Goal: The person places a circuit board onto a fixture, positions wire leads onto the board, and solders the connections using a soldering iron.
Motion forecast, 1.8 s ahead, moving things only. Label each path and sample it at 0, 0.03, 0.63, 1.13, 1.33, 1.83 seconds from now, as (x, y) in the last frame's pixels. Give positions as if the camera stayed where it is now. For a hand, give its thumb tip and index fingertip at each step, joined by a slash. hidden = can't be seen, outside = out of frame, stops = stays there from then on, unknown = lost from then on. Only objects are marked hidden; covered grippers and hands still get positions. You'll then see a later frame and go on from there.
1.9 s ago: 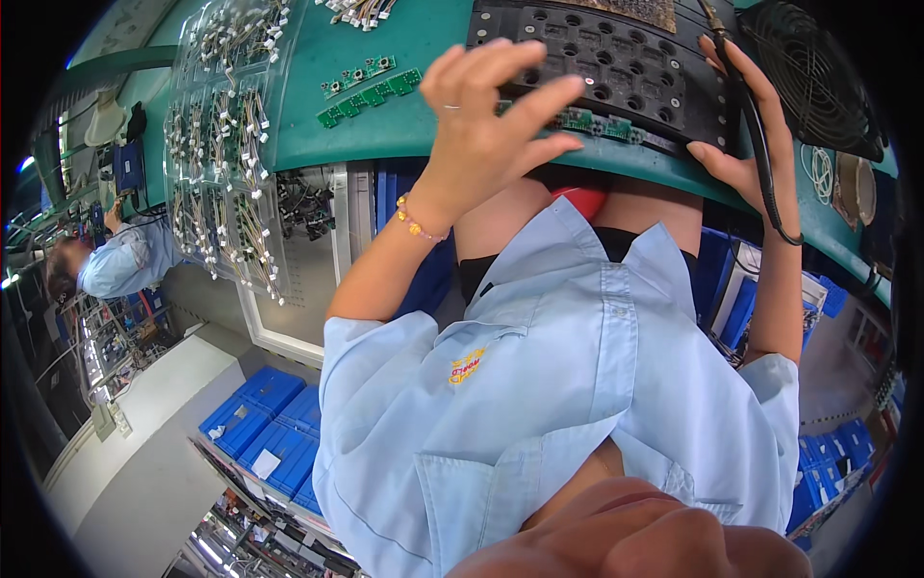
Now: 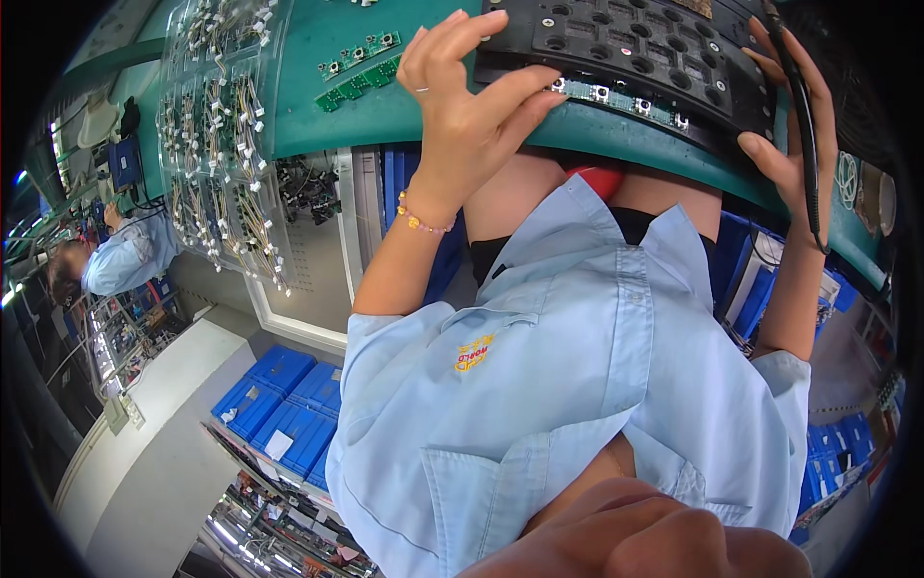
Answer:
black soldering iron: (793, 75) (793, 76) (788, 87) (781, 93) (782, 85) (784, 104)
left hand: (551, 98)/(536, 77) (552, 99)/(535, 77) (555, 101)/(523, 78) (560, 104)/(529, 83) (556, 102)/(520, 76) (441, 32)/(426, 26)
right hand: (738, 136)/(776, 35) (738, 136)/(777, 37) (726, 132)/(773, 41) (726, 144)/(766, 49) (733, 143)/(771, 56) (766, 124)/(782, 74)

